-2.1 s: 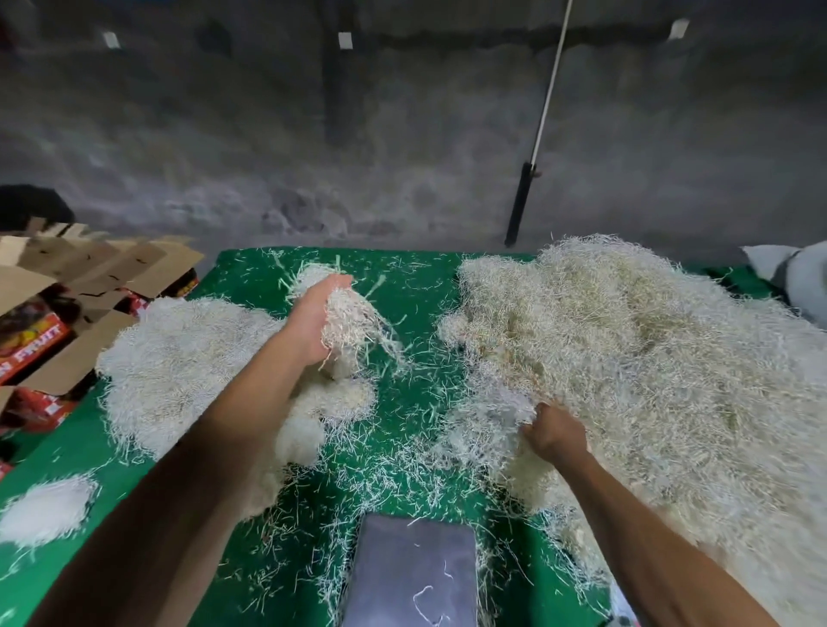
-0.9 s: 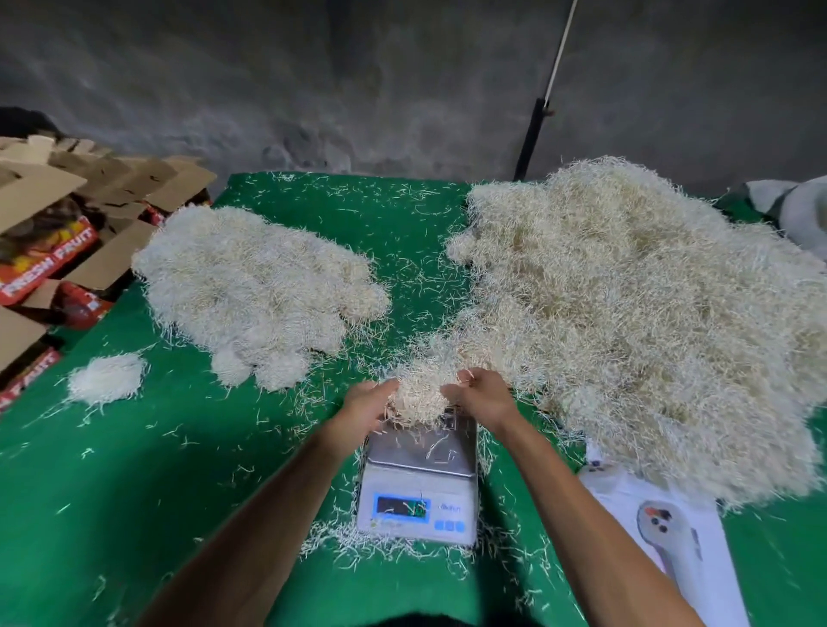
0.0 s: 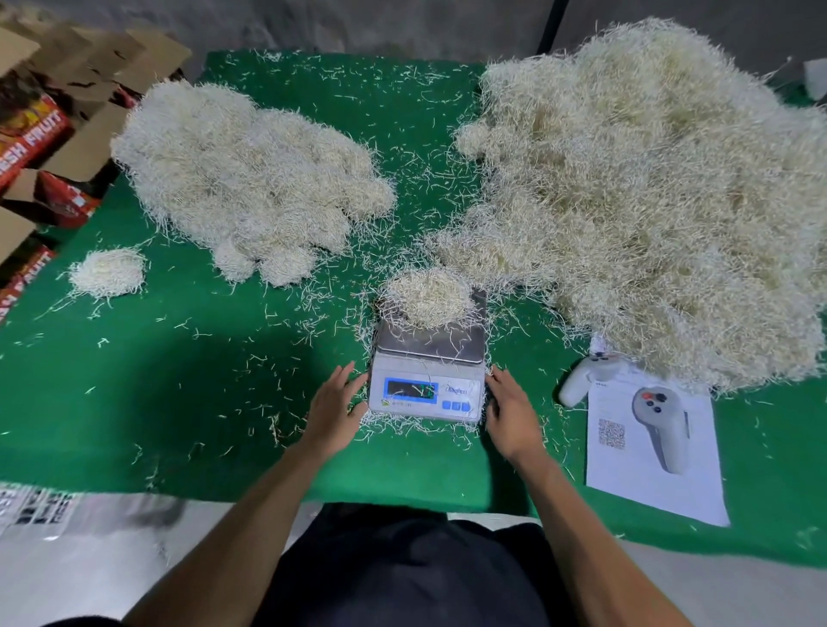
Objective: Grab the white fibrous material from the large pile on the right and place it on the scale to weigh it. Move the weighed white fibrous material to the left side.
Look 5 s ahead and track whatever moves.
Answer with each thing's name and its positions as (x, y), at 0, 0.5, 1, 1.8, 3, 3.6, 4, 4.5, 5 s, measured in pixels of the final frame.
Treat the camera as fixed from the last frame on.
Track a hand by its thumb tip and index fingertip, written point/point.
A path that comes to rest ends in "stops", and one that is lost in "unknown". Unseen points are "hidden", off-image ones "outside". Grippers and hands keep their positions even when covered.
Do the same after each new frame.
white fiber bundle: (428, 299) (428, 299) (428, 299) (428, 299) (427, 285) (387, 190) (385, 190) (360, 189) (334, 294)
left hand: (364, 403)/(362, 370) (372, 425)/(368, 392) (334, 329)/(332, 323) (351, 367)/(356, 374) (418, 290)/(424, 290) (384, 131)/(433, 165) (379, 152)/(410, 155) (315, 232)/(340, 237) (385, 256)/(400, 262)
right hand: (495, 405)/(487, 372) (480, 427)/(483, 398) (526, 329)/(526, 325) (510, 388)/(518, 368) (425, 257)/(453, 259) (382, 174)/(376, 154) (369, 149)/(366, 148) (382, 171)/(373, 220) (440, 254)/(455, 251)

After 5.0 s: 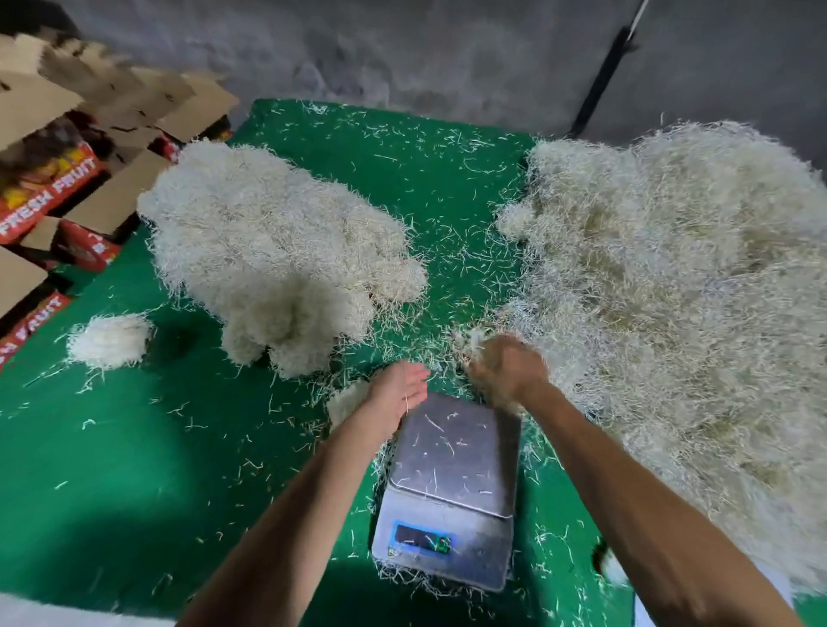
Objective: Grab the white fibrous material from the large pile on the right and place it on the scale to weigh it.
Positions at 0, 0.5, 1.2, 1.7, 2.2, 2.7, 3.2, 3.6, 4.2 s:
white fiber bundle: hidden (520, 330) (568, 260) (591, 188) (549, 121) (568, 129) (495, 171) (490, 227) (461, 382)
left hand: (410, 367)/(426, 373) (534, 323)/(513, 297) (630, 237)/(583, 187) (641, 125)/(578, 124) (586, 68)/(569, 86) (614, 97)/(569, 98) (545, 129)/(492, 126) (484, 149)/(508, 204) (464, 375)/(422, 342)
right hand: (472, 366)/(488, 361) (518, 327)/(530, 310) (578, 286)/(616, 255) (601, 266)/(636, 264) (623, 282)/(637, 269) (569, 276)/(595, 239) (565, 229)/(572, 236) (526, 200)/(514, 158) (486, 400)/(497, 348)

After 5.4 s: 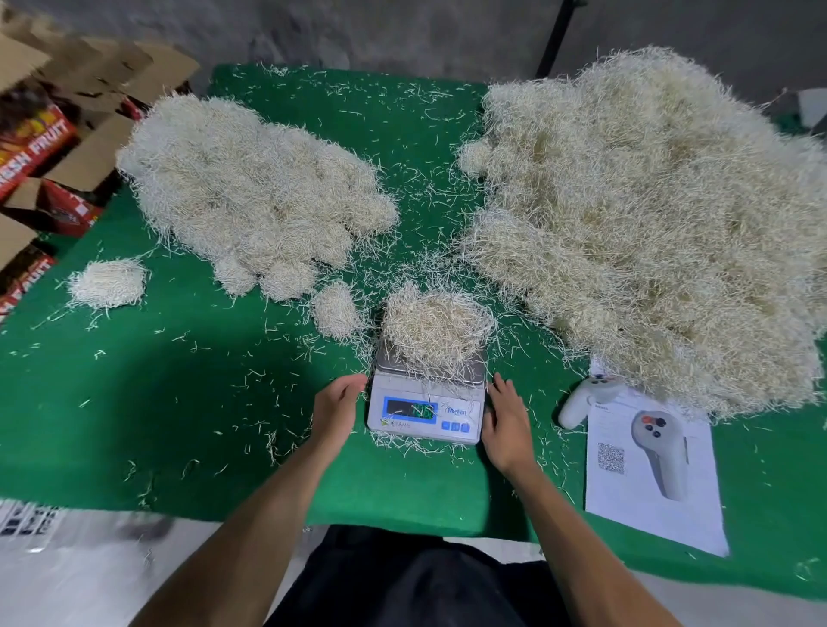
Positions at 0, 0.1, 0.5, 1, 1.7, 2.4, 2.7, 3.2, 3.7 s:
white fiber bundle: (437, 330) (437, 330) (437, 330) (437, 299) (413, 258) (403, 219) (370, 235) (407, 275) (429, 302)
left hand: (359, 385)/(365, 382) (358, 385)/(366, 382) (362, 377)/(371, 380) (460, 279)/(402, 276) (404, 224)/(411, 214) (406, 179)/(424, 177) (360, 196)/(368, 205) (396, 299)/(377, 218) (404, 300)/(367, 308)
right hand: (490, 410)/(487, 379) (490, 410)/(487, 379) (494, 404)/(489, 385) (465, 283)/(462, 307) (598, 166)/(588, 170) (475, 191)/(472, 202) (551, 195)/(548, 206) (465, 249)/(471, 281) (449, 283)/(476, 281)

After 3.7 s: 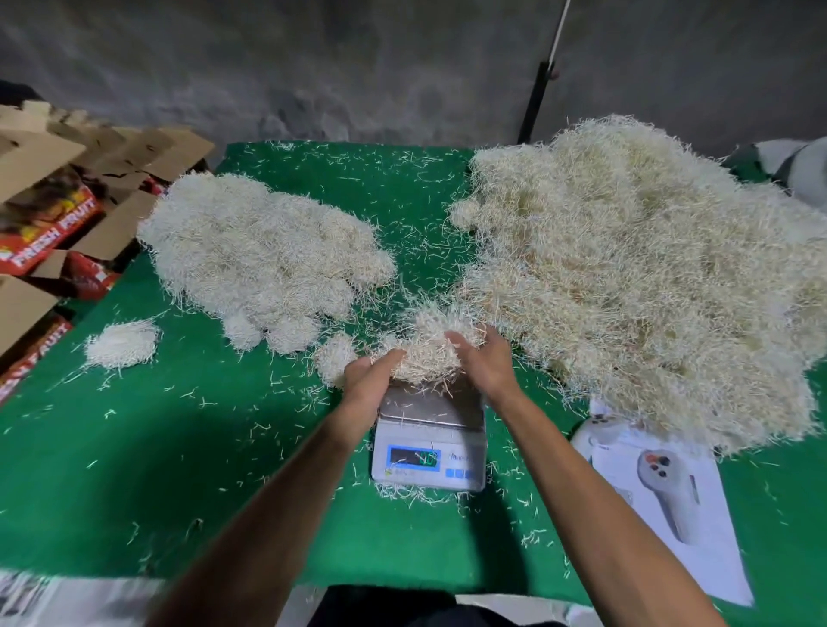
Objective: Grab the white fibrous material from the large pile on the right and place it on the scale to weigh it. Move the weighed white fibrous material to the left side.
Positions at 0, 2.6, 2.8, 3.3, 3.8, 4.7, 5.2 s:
white fiber bundle: (428, 349) (386, 279) (379, 266) (369, 307) stops
white fiber bundle: hidden hidden hidden hidden (502, 258) (521, 224) (492, 148)
left hand: (403, 348)/(368, 357) (363, 233)/(388, 258) (354, 246)/(380, 281) (397, 294)/(412, 308) (505, 240)/(486, 250) (543, 237)/(525, 185) (513, 138)/(466, 119)
right hand: (444, 331)/(470, 327) (379, 246)/(370, 258) (393, 224)/(387, 249) (458, 319)/(473, 293) (488, 274)/(526, 230) (564, 230)/(566, 207) (520, 237)/(548, 225)

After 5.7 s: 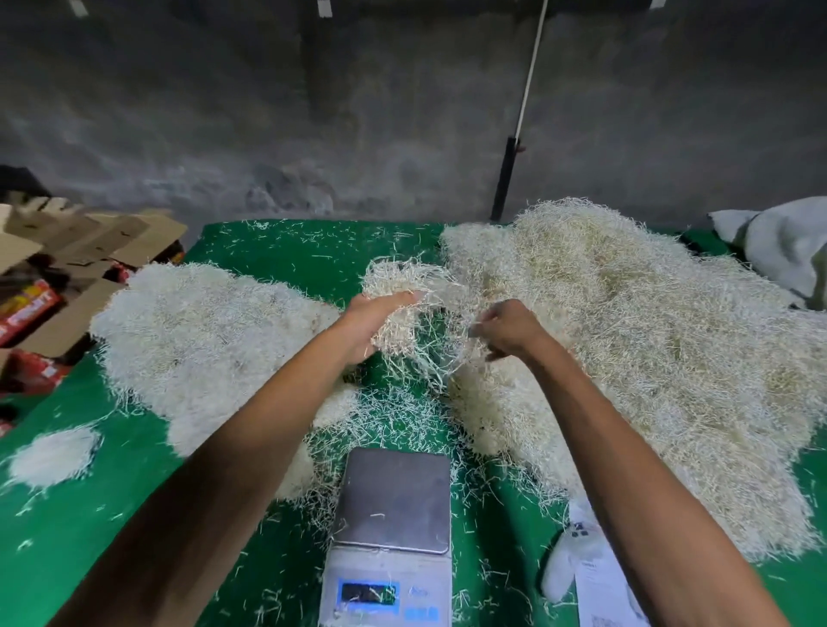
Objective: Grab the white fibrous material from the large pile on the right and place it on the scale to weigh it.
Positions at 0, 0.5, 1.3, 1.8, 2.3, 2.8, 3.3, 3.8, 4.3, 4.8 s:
white fiber bundle: (404, 310) (389, 433) (397, 475) stops
small white fiber tuft: hidden hidden hidden hidden hidden hidden (481, 316) (488, 251) (409, 261) (341, 272)
left hand: (422, 292)/(374, 295) (374, 432)/(357, 421) (304, 583)/(307, 573) (306, 583)/(307, 575) (316, 517)/(322, 506) (322, 462)/(330, 458) (472, 324)/(463, 299) (482, 251)/(468, 250) (411, 258)/(401, 248) (329, 269)/(338, 266)
right hand: (469, 328)/(480, 330) (419, 425)/(426, 425) (471, 581)/(478, 533) (475, 582)/(479, 534) (486, 520)/(482, 490) (489, 476)/(484, 462) (490, 300)/(491, 300) (510, 286)/(514, 305) (498, 331)/(503, 296) (461, 325)/(451, 327)

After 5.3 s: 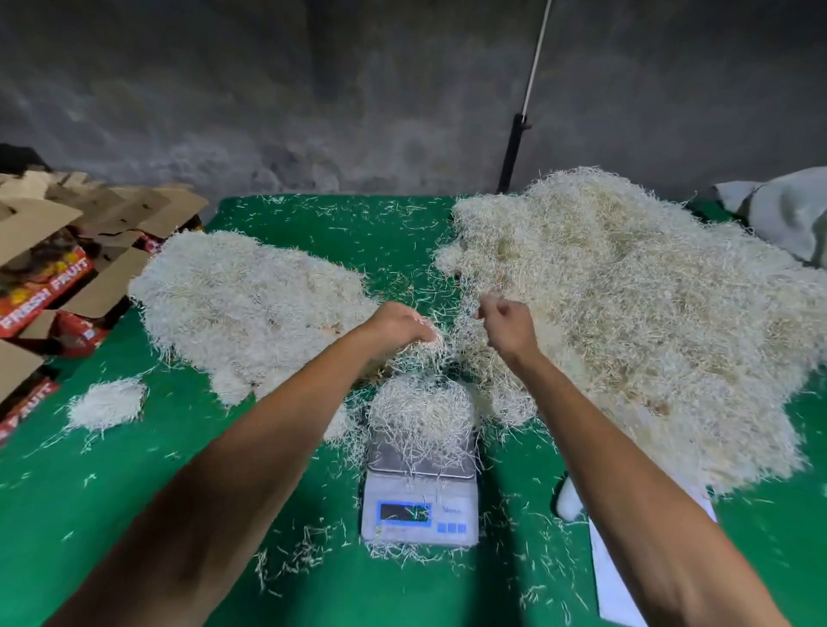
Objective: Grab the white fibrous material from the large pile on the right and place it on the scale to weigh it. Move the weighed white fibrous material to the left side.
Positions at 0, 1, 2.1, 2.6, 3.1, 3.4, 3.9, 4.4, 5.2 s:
white fiber bundle: (421, 416) (421, 416) (389, 326) (368, 290) (347, 318) (316, 259) hidden hidden hidden
white fiber bundle: hidden hidden hidden hidden hidden hidden hidden (492, 325) (494, 235)
left hand: (430, 339)/(417, 342) (354, 496)/(354, 504) (379, 307)/(398, 322) (353, 257)/(362, 260) (345, 297)/(365, 308) (300, 326)/(329, 335) (392, 317)/(420, 324) (492, 312)/(491, 316) (484, 211)/(452, 195)
right hand: (487, 300)/(481, 327) (504, 478)/(495, 495) (397, 289)/(388, 317) (367, 258)/(373, 243) (340, 296)/(350, 303) (318, 215)/(317, 246) (439, 325)/(450, 315) (482, 325)/(489, 309) (567, 331)/(581, 315)

